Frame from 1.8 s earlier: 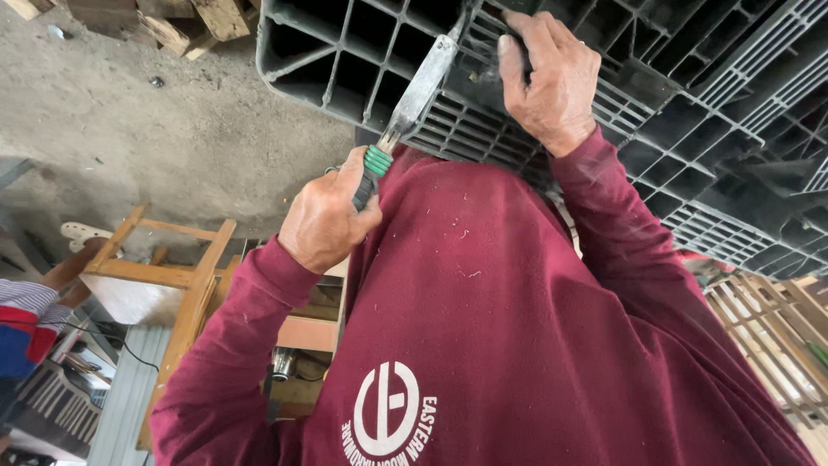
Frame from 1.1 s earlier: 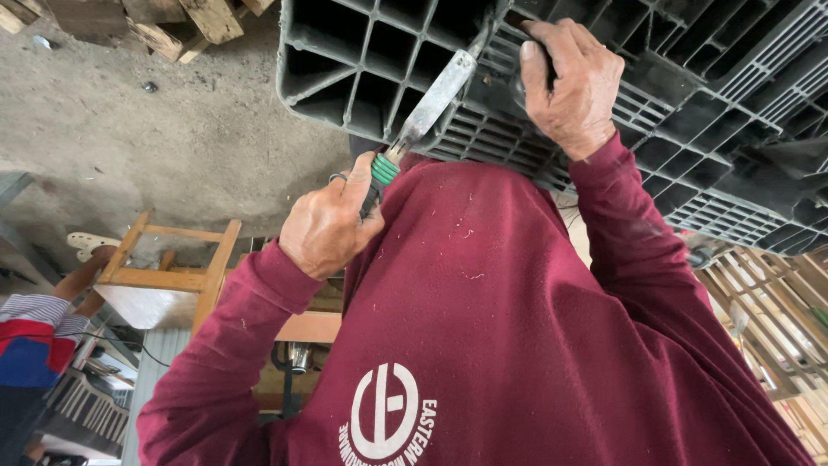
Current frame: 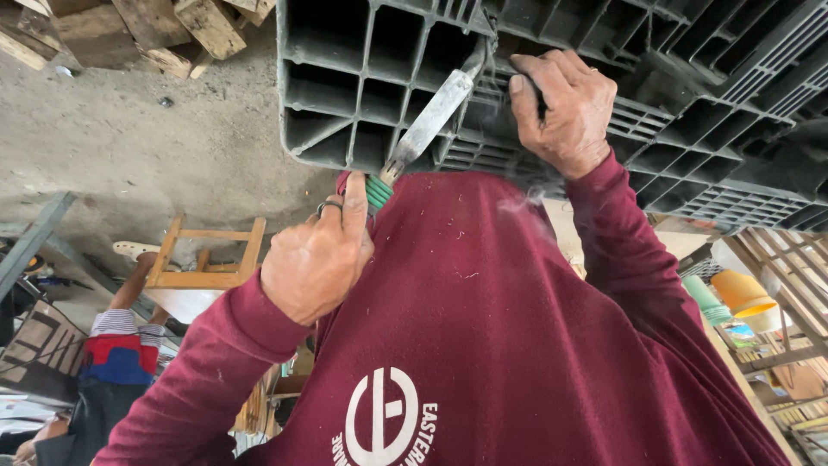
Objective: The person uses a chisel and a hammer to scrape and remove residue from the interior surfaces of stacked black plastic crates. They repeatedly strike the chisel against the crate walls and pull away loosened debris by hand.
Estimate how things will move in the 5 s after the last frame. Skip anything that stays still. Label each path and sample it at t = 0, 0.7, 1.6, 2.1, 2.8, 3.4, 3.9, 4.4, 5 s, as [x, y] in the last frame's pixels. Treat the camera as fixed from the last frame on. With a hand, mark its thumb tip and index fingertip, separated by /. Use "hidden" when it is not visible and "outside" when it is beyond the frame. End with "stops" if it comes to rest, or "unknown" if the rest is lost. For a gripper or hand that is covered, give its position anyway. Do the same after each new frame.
left hand: [360, 228]/[353, 171] [372, 237]/[355, 184] [389, 239]/[379, 184] [382, 234]/[365, 179] [380, 236]/[364, 178] [363, 226]/[359, 175] [388, 242]/[370, 189] [381, 239]/[364, 184] [400, 229]/[381, 171]
right hand: [520, 81]/[520, 67] [523, 67]/[523, 55] [518, 58]/[516, 47] [525, 57]/[524, 47] [528, 63]/[525, 50] [523, 69]/[522, 57] [530, 67]/[530, 56] [524, 63]/[521, 54] [525, 61]/[524, 52]

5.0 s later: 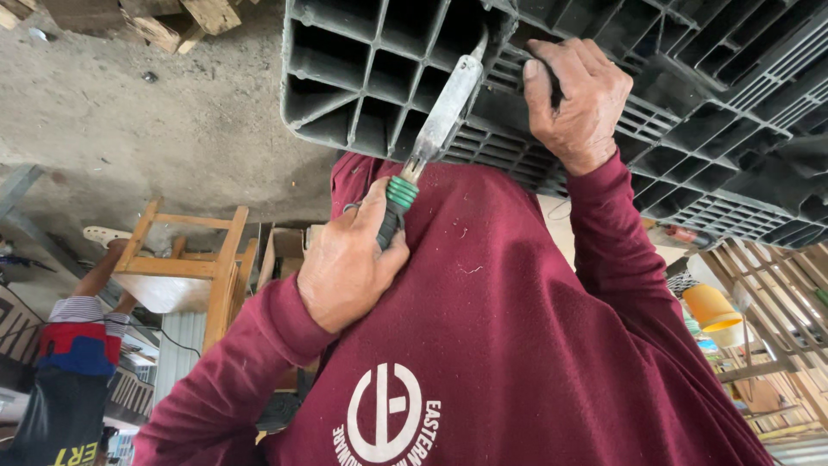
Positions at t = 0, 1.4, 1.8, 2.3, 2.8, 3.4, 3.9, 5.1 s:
chisel-like metal tool with green and black handle: [424, 148] [433, 145] [428, 145] [426, 137] [430, 142] [420, 120] [424, 126] [426, 135]
left hand: [401, 234]/[385, 174] [387, 234]/[376, 174] [387, 234]/[372, 174] [391, 229]/[378, 182] [404, 234]/[403, 188] [366, 208]/[360, 139] [379, 217]/[374, 149] [374, 216]/[366, 156]

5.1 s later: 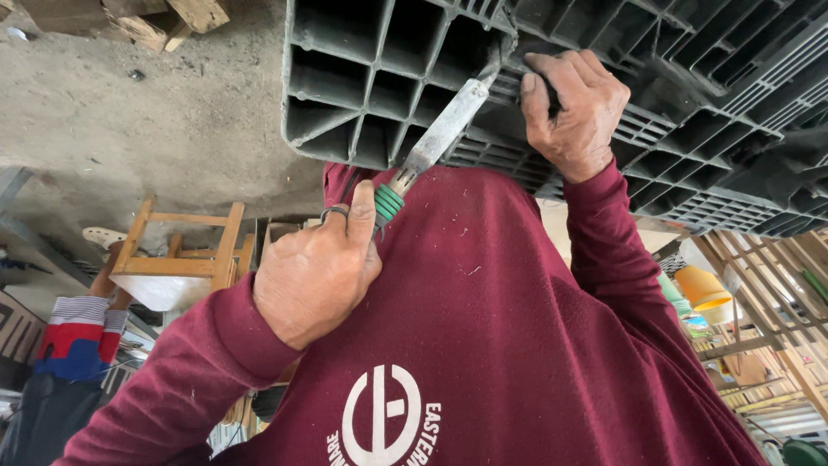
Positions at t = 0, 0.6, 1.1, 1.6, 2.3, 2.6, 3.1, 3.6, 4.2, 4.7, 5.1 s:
chisel-like metal tool with green and black handle: [419, 158] [415, 167] [419, 151] [416, 144] [417, 154] [421, 157] [418, 156] [430, 141] [425, 152] [434, 151] [440, 141]
left hand: [368, 238]/[360, 180] [367, 257]/[355, 192] [381, 249]/[361, 182] [378, 240]/[356, 172] [369, 264]/[370, 255] [384, 268]/[374, 261] [380, 257]/[359, 247] [402, 239]/[380, 231] [401, 248]/[398, 203] [414, 247]/[390, 186] [425, 237]/[415, 200]
right hand: [534, 77]/[533, 68] [538, 74]/[538, 64] [533, 73]/[532, 63] [528, 74]/[528, 62] [528, 72]/[530, 63] [525, 72]/[526, 64] [527, 68]/[529, 61] [531, 62]/[532, 53] [532, 64]/[532, 52] [537, 57]/[538, 45] [534, 54]/[537, 40]

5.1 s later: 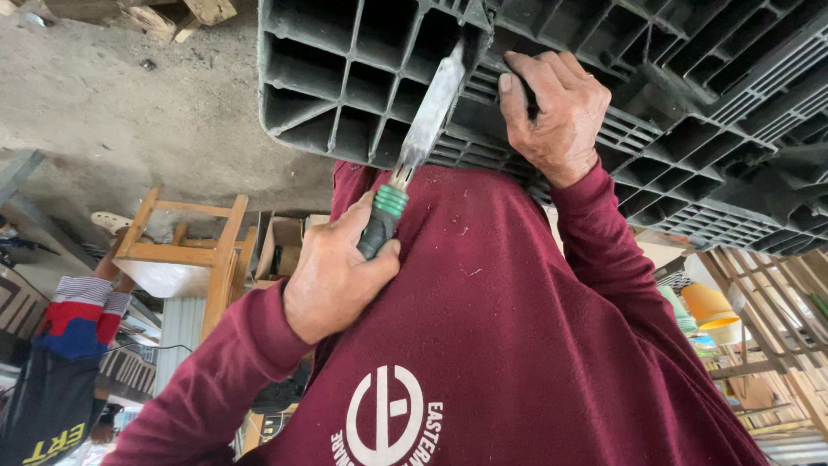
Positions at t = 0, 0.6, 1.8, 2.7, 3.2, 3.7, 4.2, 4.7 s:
chisel-like metal tool with green and black handle: [411, 153] [400, 121] [409, 149] [412, 154] [411, 148] [411, 133] stops
left hand: [393, 247]/[385, 210] [353, 212]/[340, 141] [375, 245]/[353, 180] [388, 251]/[363, 186] [393, 244]/[381, 215] [377, 233]/[352, 167] [384, 235]/[363, 181] [382, 250]/[366, 241]
right hand: [507, 74]/[510, 60] [513, 70]/[512, 53] [515, 61]/[514, 44] [508, 56]/[514, 42] [512, 60]/[513, 50] [516, 57]/[512, 42] [509, 62]/[512, 48] [509, 49]/[515, 36]

